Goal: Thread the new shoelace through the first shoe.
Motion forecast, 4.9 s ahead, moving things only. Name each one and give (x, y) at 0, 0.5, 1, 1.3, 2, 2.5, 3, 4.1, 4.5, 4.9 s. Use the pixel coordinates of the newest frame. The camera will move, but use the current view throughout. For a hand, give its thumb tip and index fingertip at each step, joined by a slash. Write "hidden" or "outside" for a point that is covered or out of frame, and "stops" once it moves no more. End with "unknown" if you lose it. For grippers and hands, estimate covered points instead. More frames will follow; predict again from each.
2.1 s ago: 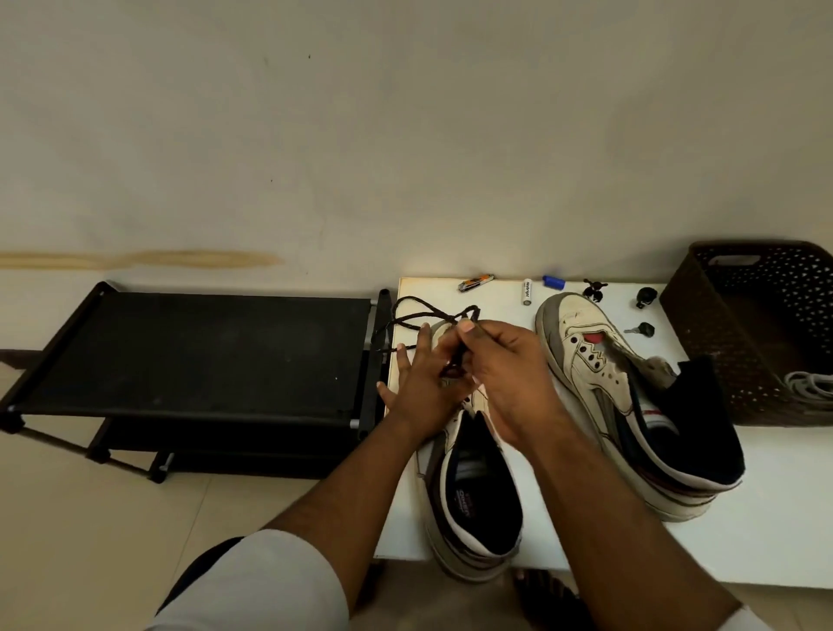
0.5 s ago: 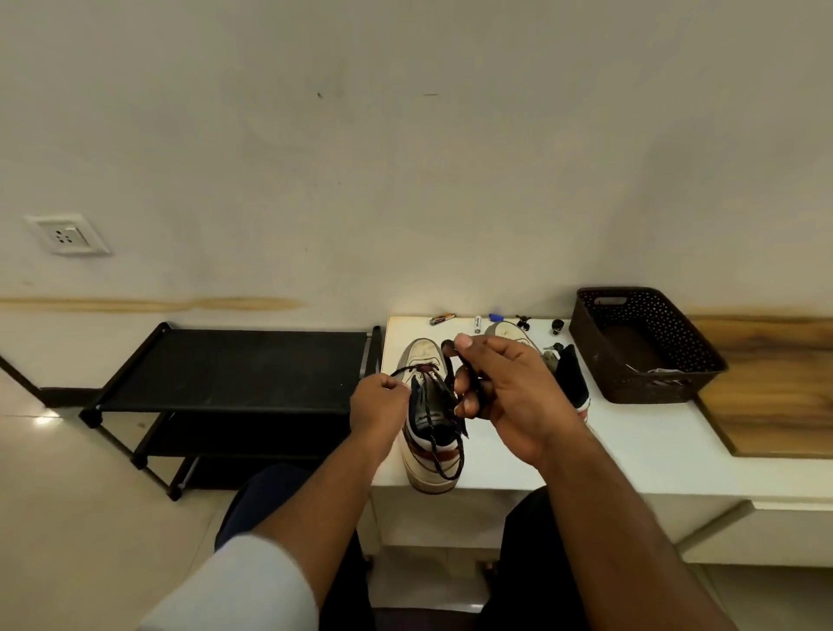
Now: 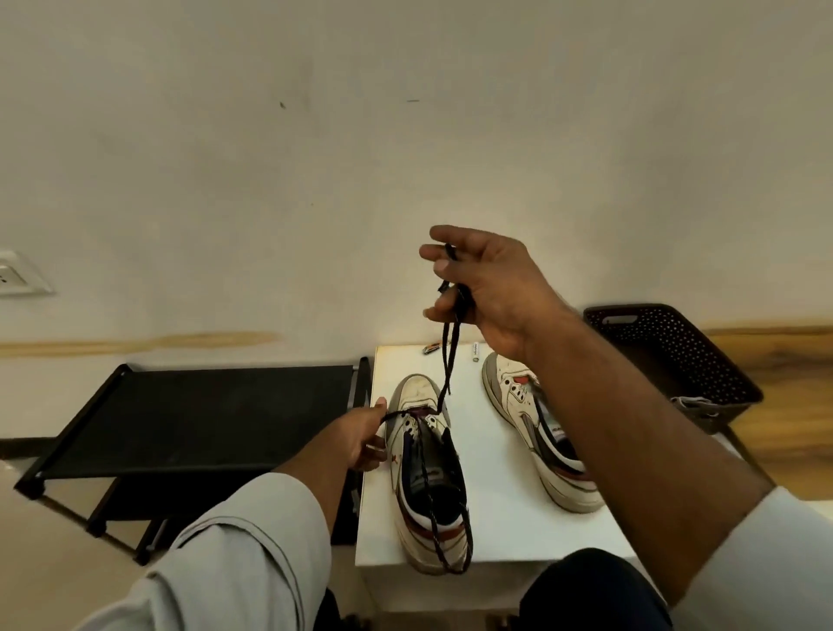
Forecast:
black shoelace: (445, 384) (444, 251) (423, 144) (437, 80) (420, 21) (422, 68) (408, 542) (429, 424) (426, 461) (435, 468)
white and navy sneaker: (428, 471) (428, 471) (428, 471) (428, 471) (428, 471) (428, 471) (428, 471) (428, 471) (428, 471) (441, 449)
left hand: (384, 401)/(386, 429) (353, 160)/(314, 131) outside outside outside outside (407, 445)/(409, 445) (438, 360)/(439, 339) (399, 391)/(408, 386) (431, 403)/(410, 407)
right hand: (438, 268)/(431, 236) outside outside outside outside outside (431, 414)/(425, 412) (460, 353)/(456, 353) (454, 375)/(452, 372) (432, 387)/(427, 385)

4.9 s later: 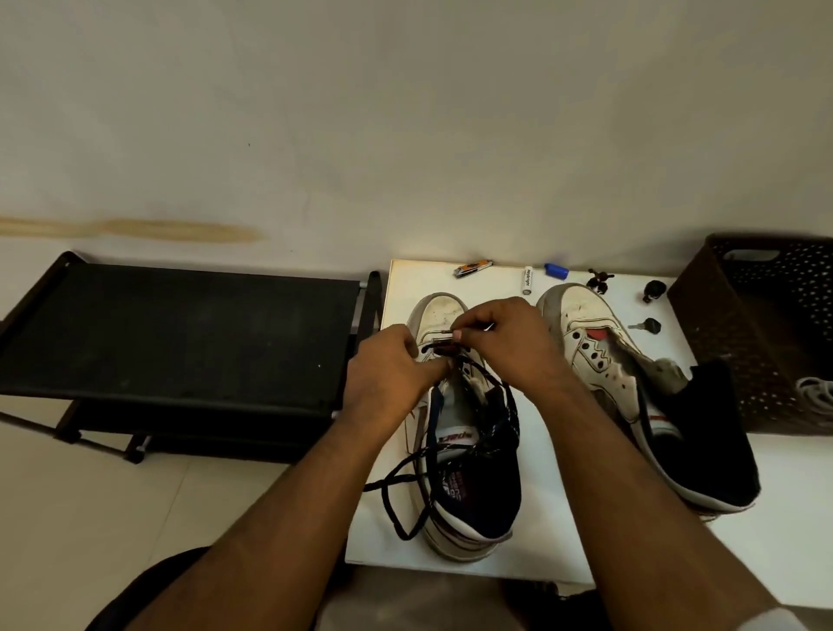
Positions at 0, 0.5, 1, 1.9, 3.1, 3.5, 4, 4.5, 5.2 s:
black shoelace: (449, 446) (443, 450) (442, 444) (392, 344) (425, 357) (443, 370) (445, 374) (445, 377) (440, 371)
left hand: (453, 356)/(422, 357) (416, 353)/(406, 372) (419, 353)/(418, 357) (161, 264)/(161, 254) (376, 327)/(370, 332) (446, 337)/(452, 330) (430, 339)/(438, 338) (435, 344)/(435, 337) (409, 348)/(404, 354)
right hand: (457, 333)/(449, 328) (442, 359)/(435, 355) (436, 359)/(429, 355) (440, 354)/(458, 377) (465, 364)/(465, 349) (474, 349)/(462, 338) (465, 347)/(461, 339) (470, 350)/(461, 340) (469, 363)/(452, 345)

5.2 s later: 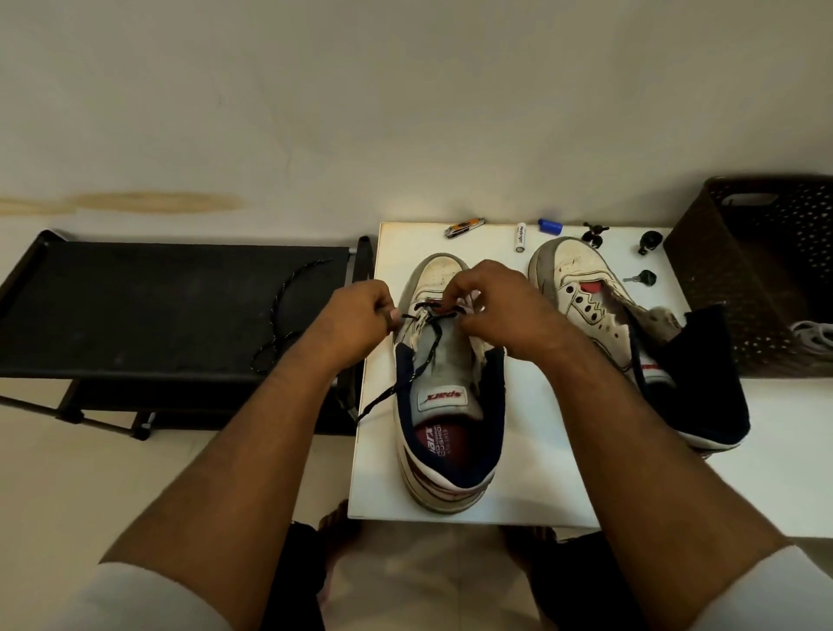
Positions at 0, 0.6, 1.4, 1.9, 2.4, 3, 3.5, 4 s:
black shoelace: (429, 332) (434, 322) (443, 306) (434, 303) (432, 312) (458, 312) (454, 307) (455, 306)
left hand: (397, 310)/(393, 316) (468, 288)/(474, 232) (446, 257)/(453, 251) (428, 286)/(424, 279) (425, 295)/(423, 299) (453, 316)/(452, 320) (446, 309)/(446, 315) (448, 305)/(450, 311)
right hand: (458, 322)/(440, 304) (472, 251)/(466, 236) (461, 255)/(464, 251) (465, 288)/(468, 286) (456, 303)/(476, 303) (478, 332)/(476, 323) (470, 322)/(470, 315) (468, 320)/(463, 309)

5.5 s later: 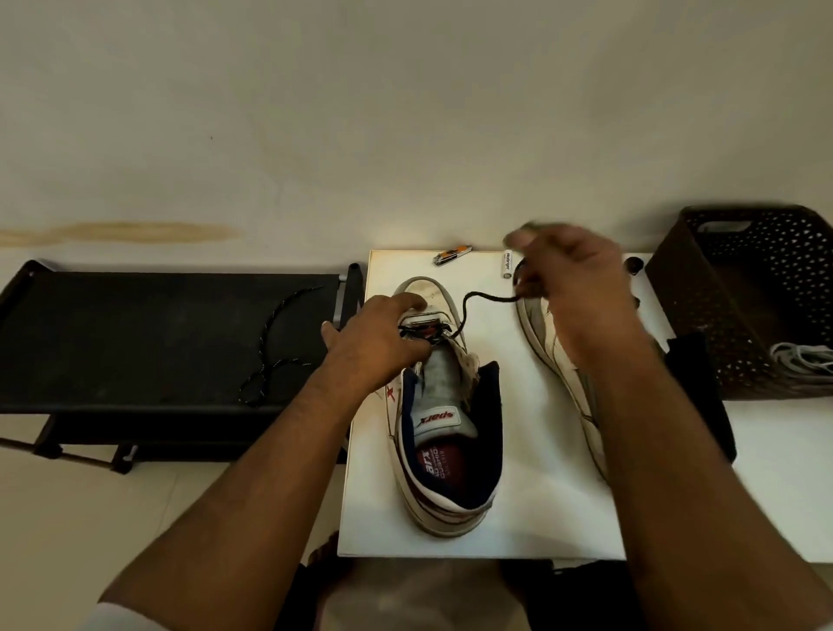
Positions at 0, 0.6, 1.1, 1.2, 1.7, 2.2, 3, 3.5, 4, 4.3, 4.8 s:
black shoelace: (458, 328) (459, 332) (451, 337) (452, 337) (445, 336) (444, 334) (447, 335) (427, 333) (426, 335) stops
left hand: (429, 346)/(423, 298) (422, 337)/(423, 294) (414, 337)/(426, 312) (418, 332)/(434, 316) (423, 323)/(421, 326) (433, 322)/(428, 326) (437, 321)/(407, 313) (401, 331)/(397, 340) (386, 332)/(385, 336) (389, 328)/(405, 334) (396, 328)/(412, 334)
right hand: (518, 225)/(514, 233) (549, 286)/(542, 279) (508, 327)/(502, 326) (519, 325)/(511, 313) (498, 346)/(479, 343) (457, 334)/(455, 330) (471, 332)/(466, 334) (455, 337)/(454, 340) (464, 339)/(458, 340) (467, 338)/(435, 332) (472, 355)/(438, 343)

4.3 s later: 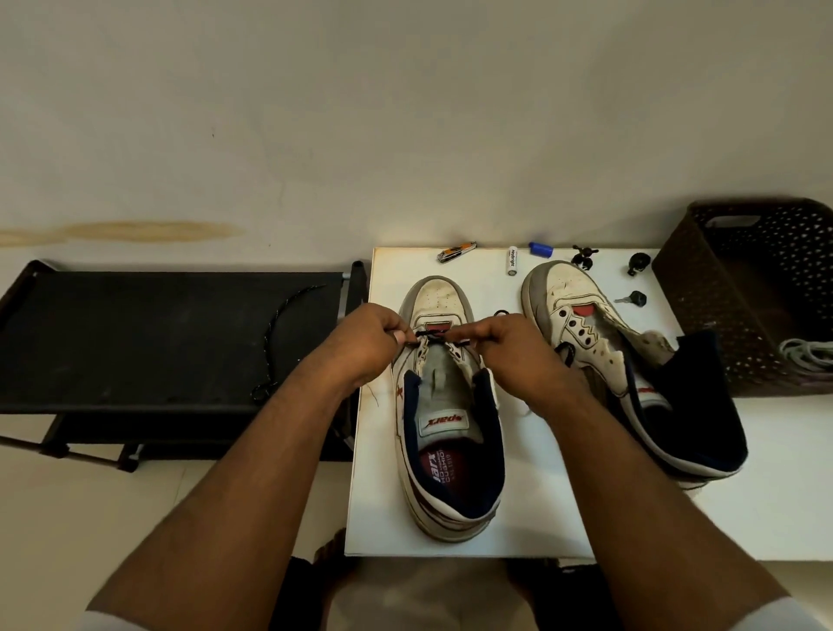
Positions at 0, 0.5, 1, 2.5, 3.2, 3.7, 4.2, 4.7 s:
black shoelace: (437, 338) (441, 344) (486, 341) (418, 343) (435, 341) (418, 340) (427, 333) (427, 335)
left hand: (400, 331)/(416, 337) (407, 332)/(423, 338) (436, 246)/(489, 299) (427, 305)/(408, 292) (440, 347)/(423, 349) (403, 352)/(408, 335) (408, 350)/(406, 335) (406, 328)/(409, 308)
right hand: (478, 342)/(446, 336) (484, 359)/(449, 346) (495, 251)/(485, 229) (420, 340)/(400, 279) (452, 337)/(440, 332) (435, 351)/(422, 346) (442, 344)/(433, 342) (433, 351)/(422, 329)

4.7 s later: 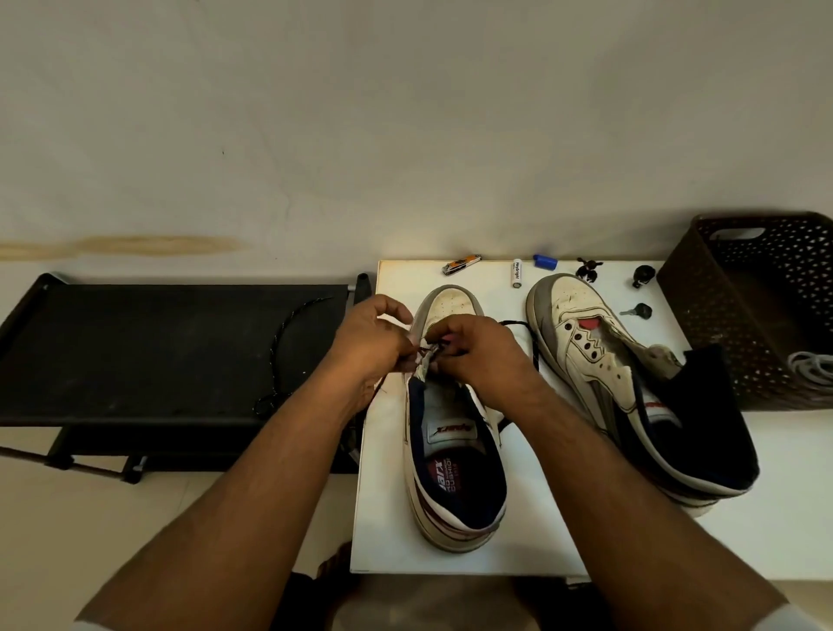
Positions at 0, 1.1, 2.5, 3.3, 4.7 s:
black shoelace: (429, 350) (396, 334) (398, 349) (428, 360) (453, 354)
left hand: (408, 342)/(412, 323) (297, 251)/(297, 243) (368, 251)/(380, 264) (442, 331)/(423, 324) (431, 345)/(419, 351)
right hand: (435, 365)/(425, 343) (437, 364)/(426, 354) (440, 367)/(426, 355) (443, 356)/(430, 343) (481, 369)/(482, 369)

